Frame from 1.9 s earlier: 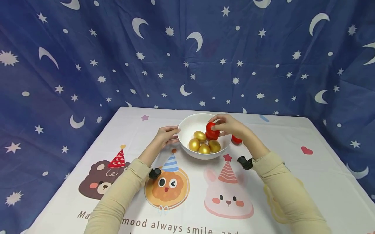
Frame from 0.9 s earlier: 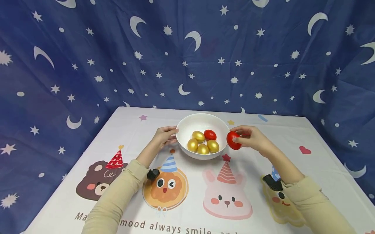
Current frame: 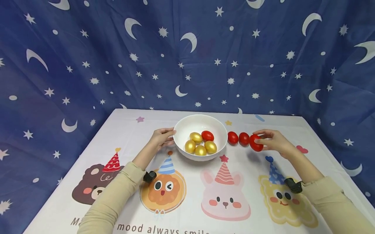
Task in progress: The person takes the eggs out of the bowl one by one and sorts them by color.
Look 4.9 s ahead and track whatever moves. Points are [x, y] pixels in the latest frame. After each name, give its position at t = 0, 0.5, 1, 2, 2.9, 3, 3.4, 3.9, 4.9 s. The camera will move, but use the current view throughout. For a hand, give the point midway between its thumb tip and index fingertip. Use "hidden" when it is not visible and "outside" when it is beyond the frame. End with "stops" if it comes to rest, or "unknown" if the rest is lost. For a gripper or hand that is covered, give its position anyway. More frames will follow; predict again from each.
right hand: [253, 137] [256, 134] [255, 133] [251, 134] [252, 131] [252, 131] [254, 127] [250, 124] [230, 120]

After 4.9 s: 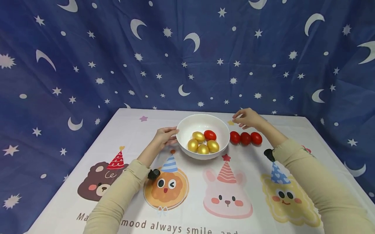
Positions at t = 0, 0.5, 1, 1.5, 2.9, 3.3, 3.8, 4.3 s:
right hand: [232, 120] [221, 117] [213, 116] [206, 120] [204, 127] [205, 131] [204, 130] [204, 126]

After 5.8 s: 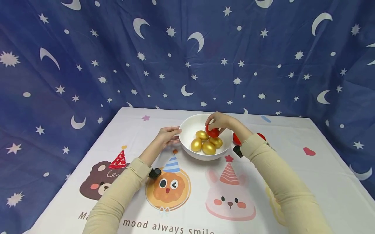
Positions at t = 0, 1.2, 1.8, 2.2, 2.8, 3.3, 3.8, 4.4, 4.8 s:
red egg: [213, 131] [220, 135] [234, 142] [244, 144] [262, 147] [273, 146] [275, 141] stops
right hand: [206, 128] [216, 131] [230, 137] [240, 139] [259, 141] [270, 139] [272, 136] stops

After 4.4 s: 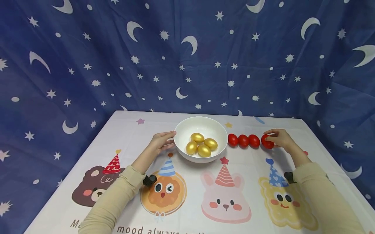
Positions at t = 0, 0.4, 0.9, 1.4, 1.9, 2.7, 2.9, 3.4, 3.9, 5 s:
right hand: [265, 136] [263, 136] [262, 136] [261, 136] [264, 134] [262, 125] [259, 123] [248, 120] [239, 119] [215, 121]

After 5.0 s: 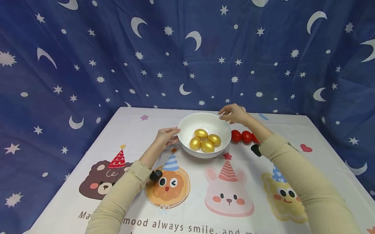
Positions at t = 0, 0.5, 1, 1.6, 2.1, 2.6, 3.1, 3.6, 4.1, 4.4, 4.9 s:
golden egg: [201, 133] [201, 133] [201, 133] [201, 133] [201, 133] [201, 134] [200, 133] [200, 130] [201, 129] [200, 129] [206, 127]
right hand: [219, 117] [210, 119] [205, 118] [199, 122] [197, 127] [196, 132] [195, 131] [195, 127] [195, 127] [196, 126] [202, 124]

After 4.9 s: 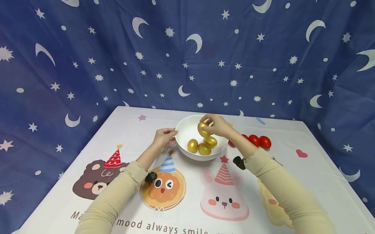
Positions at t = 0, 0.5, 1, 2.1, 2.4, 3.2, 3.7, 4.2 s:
golden egg: [204, 129] [213, 135] [224, 140] [235, 150] [235, 151] [234, 153] stops
right hand: [201, 127] [211, 131] [223, 136] [234, 145] [233, 146] [230, 150] stops

